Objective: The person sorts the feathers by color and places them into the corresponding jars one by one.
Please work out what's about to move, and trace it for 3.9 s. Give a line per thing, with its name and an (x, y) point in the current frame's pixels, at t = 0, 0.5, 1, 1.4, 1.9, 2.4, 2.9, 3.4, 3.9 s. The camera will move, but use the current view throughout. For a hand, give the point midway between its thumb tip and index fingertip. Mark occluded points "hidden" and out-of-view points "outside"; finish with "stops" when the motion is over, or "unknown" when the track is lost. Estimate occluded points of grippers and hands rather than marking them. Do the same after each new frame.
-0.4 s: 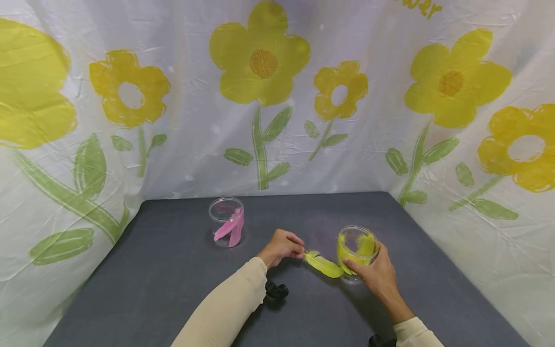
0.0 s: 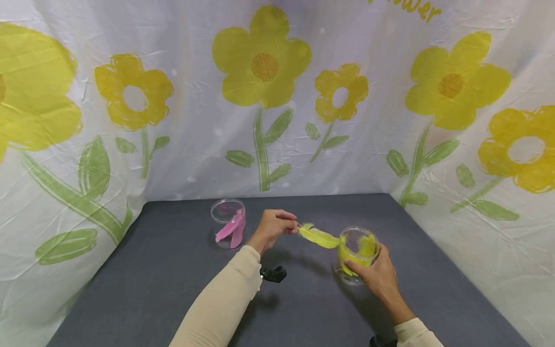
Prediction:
yellow feather: (318, 236) (334, 225) (353, 235) (355, 238) (360, 248) hidden hidden hidden hidden
clear jar with yellow feathers: (356, 255) (357, 256) (356, 256) (357, 256) (357, 255) (358, 256) (356, 254) (349, 248) (339, 233)
left hand: (293, 222) (307, 207) (331, 213) (338, 214) (353, 230) (354, 233) (333, 217) (293, 215) (278, 221)
right hand: (356, 252) (356, 252) (356, 251) (356, 250) (356, 250) (356, 250) (355, 250) (349, 244) (339, 230)

